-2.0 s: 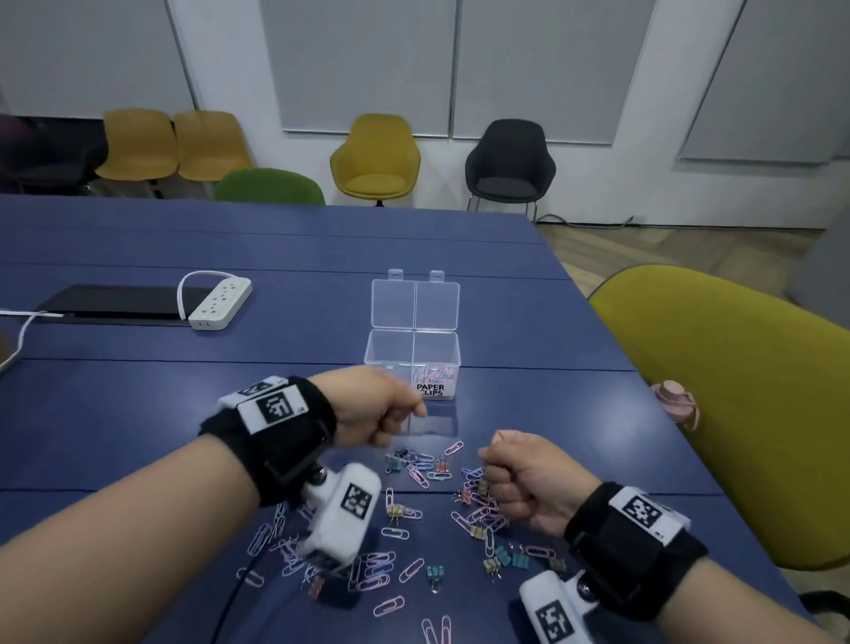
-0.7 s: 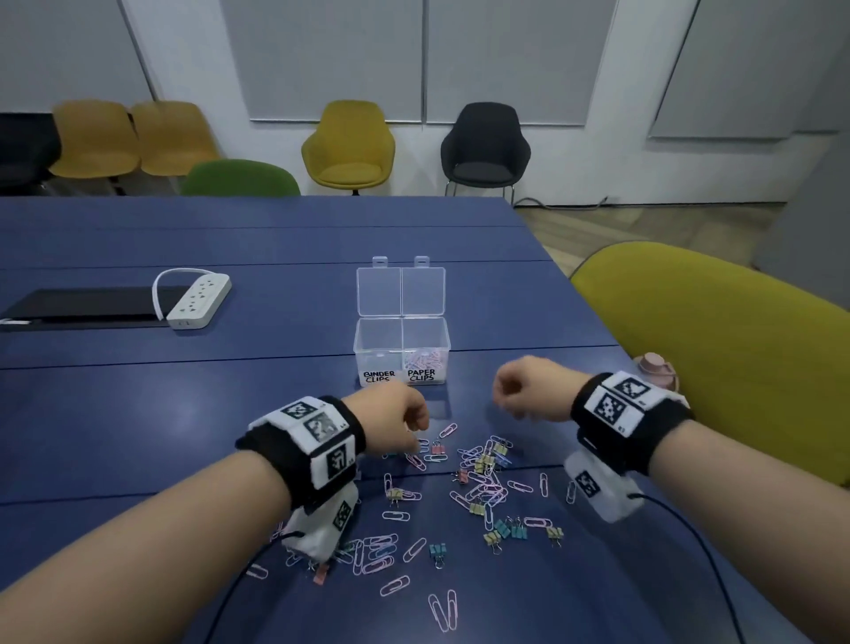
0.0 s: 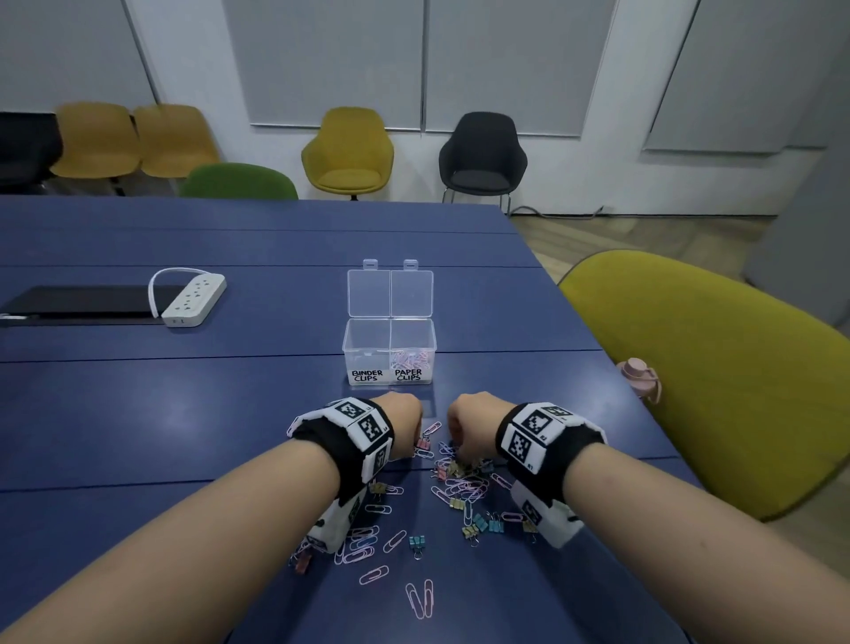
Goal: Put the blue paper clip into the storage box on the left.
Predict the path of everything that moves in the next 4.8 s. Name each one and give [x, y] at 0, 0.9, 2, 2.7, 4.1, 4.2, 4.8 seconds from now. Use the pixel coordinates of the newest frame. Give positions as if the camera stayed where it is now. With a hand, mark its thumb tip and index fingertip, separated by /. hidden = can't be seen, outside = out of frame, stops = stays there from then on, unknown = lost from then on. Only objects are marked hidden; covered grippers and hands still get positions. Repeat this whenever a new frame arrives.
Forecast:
bunch of pink paper clips: hidden [417, 433] hidden [376, 408] hidden hidden hidden
bunch of pink paper clips: hidden [566, 450] hidden [521, 430] hidden hidden hidden
left hand: [404, 442]/[403, 443] [428, 408]/[432, 415] [451, 442]/[438, 457] [382, 396]/[379, 402] [421, 485]/[422, 494] [426, 486]/[429, 490] [434, 504]/[418, 503]
right hand: [462, 451]/[460, 440] [543, 441]/[553, 432] [498, 476]/[506, 470] [508, 403]/[515, 415] [476, 471]/[497, 464] [480, 475]/[494, 465] [490, 484]/[503, 483]

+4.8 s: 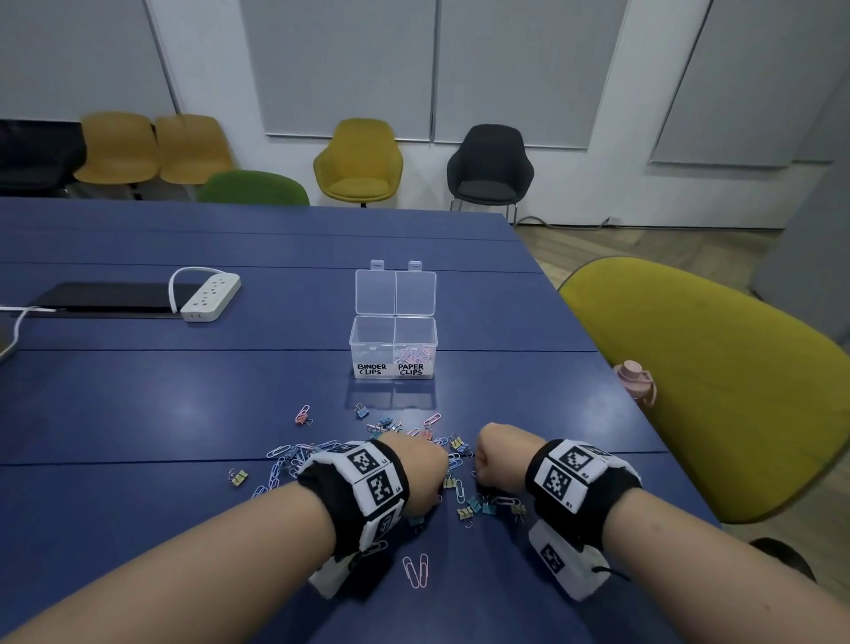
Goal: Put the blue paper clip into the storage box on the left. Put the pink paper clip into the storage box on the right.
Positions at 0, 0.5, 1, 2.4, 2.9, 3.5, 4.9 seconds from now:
bunch of pink paper clips: hidden [340, 426] hidden [346, 443] [348, 463] hidden hidden
bunch of pink paper clips: hidden [476, 433] hidden [438, 458] hidden hidden hidden
left hand: [432, 487]/[417, 485] [350, 396]/[351, 407] [350, 453]/[331, 473] [355, 426]/[354, 431] [379, 448]/[364, 461] [410, 257]/[428, 292] [281, 480]/[282, 444]
right hand: [485, 471]/[497, 469] [469, 425]/[478, 431] [394, 483]/[396, 484] [429, 450]/[437, 445] [422, 433]/[435, 439] [445, 293]/[435, 304] [324, 479]/[305, 473]

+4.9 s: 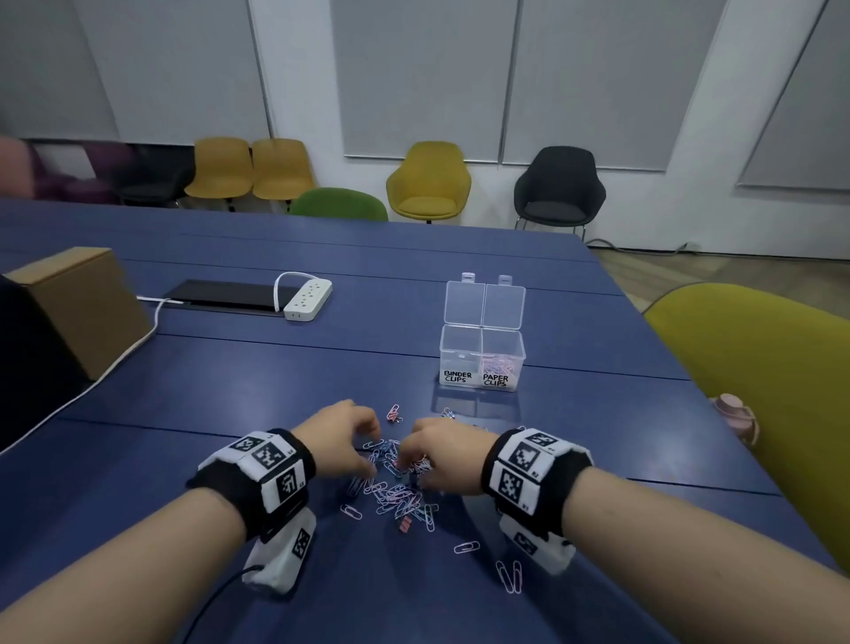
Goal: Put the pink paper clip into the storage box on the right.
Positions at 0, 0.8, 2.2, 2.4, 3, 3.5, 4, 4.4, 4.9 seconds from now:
left hand: [378, 470]/[379, 436] [362, 510]/[362, 472] [351, 481]/[366, 485] [353, 477]/[374, 480] [398, 445]/[375, 455] [385, 488]/[383, 493] [387, 456]/[386, 458] [395, 460]/[398, 453] [515, 556]/[508, 550]
right hand: [421, 473]/[402, 466] [420, 525]/[426, 495] [470, 501]/[474, 487] [481, 474]/[472, 455] [458, 539]/[458, 513] [444, 511]/[447, 505] [463, 509]/[479, 511] [470, 479]/[484, 490] [559, 466]/[569, 461]

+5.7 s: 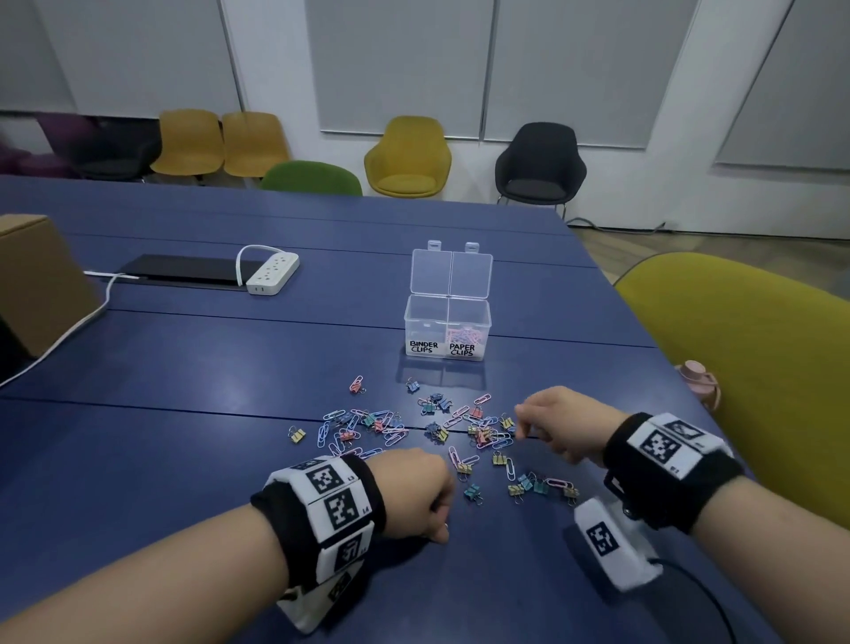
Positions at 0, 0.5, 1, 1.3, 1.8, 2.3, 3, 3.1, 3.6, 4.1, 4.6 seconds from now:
bunch of pink and blue paper clips: hidden hidden hidden [363, 413] hidden hidden hidden hidden [323, 410] hidden hidden
left hand: [446, 529]/[435, 521] [443, 529]/[429, 519] [448, 445]/[432, 463] [379, 387]/[378, 396] [336, 370]/[329, 389] [344, 480]/[340, 469] [337, 464]/[320, 470] [343, 460]/[330, 465] [338, 382]/[327, 394] [401, 389]/[396, 395] [473, 262]/[480, 275]
right hand: [516, 411]/[524, 436] [501, 439]/[499, 433] [505, 450]/[517, 450] [499, 411]/[507, 410] [456, 387]/[476, 389] [384, 435]/[373, 441] [385, 460]/[392, 456] [393, 460]/[402, 458] [437, 399]/[445, 403] [468, 400]/[485, 390] [494, 272]/[511, 296]

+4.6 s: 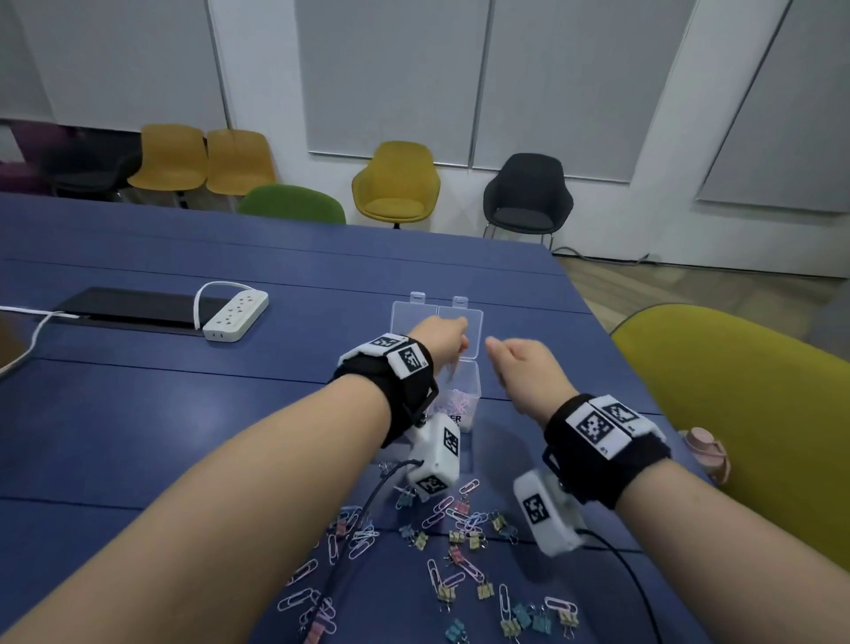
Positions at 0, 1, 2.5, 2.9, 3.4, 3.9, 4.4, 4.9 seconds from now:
left hand: [461, 321]/[469, 340] [306, 492]/[305, 490] [416, 488]/[430, 496] [386, 466]/[403, 471] [220, 511]/[231, 511] [116, 552]/[133, 474] [257, 540]/[296, 487] [296, 525]/[308, 506]
right hand: [486, 338]/[505, 371] [445, 370]/[446, 386] [434, 528]/[437, 499] [354, 567]/[327, 592] [403, 541]/[377, 564] [383, 518]/[377, 539] [368, 541]/[353, 517] [370, 534]/[368, 525]

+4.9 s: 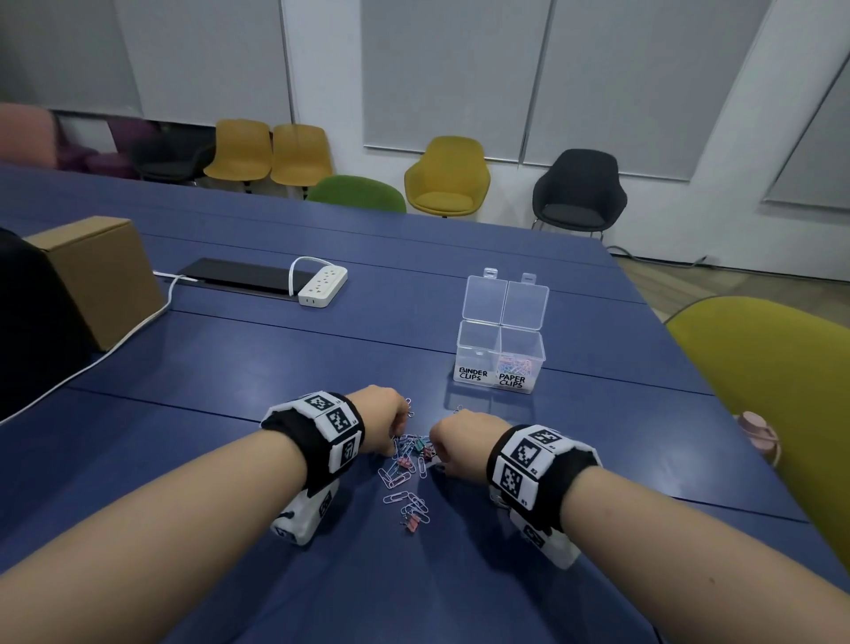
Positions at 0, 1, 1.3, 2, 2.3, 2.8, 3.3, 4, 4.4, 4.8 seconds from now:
blue paper clip: hidden [390, 388] [378, 370] hidden hidden hidden hidden hidden hidden hidden
small bunch of paper clips: hidden [494, 428] hidden hidden hidden [513, 391] [530, 422] [529, 437] [510, 451] hidden
pink binder clip: [404, 410] [404, 410] [404, 410] [406, 410] [407, 410] [408, 410] [393, 422] [412, 434] [425, 437] [425, 437]
left hand: [391, 446]/[399, 433] [393, 388]/[388, 399] [377, 370]/[379, 368] [408, 427]/[406, 426] [407, 437]/[413, 433] [399, 407]/[408, 400] [390, 420]/[381, 412] [405, 426]/[393, 433] [409, 398]/[405, 396] [373, 432]/[383, 416]
right hand: [451, 458]/[448, 453] [481, 412]/[479, 407] [457, 401]/[462, 414] [436, 447]/[435, 436] [438, 441]/[448, 440] [506, 388]/[516, 395] [522, 413]/[535, 414] [515, 418]/[514, 421] [495, 434]/[480, 421] [439, 482]/[431, 474]

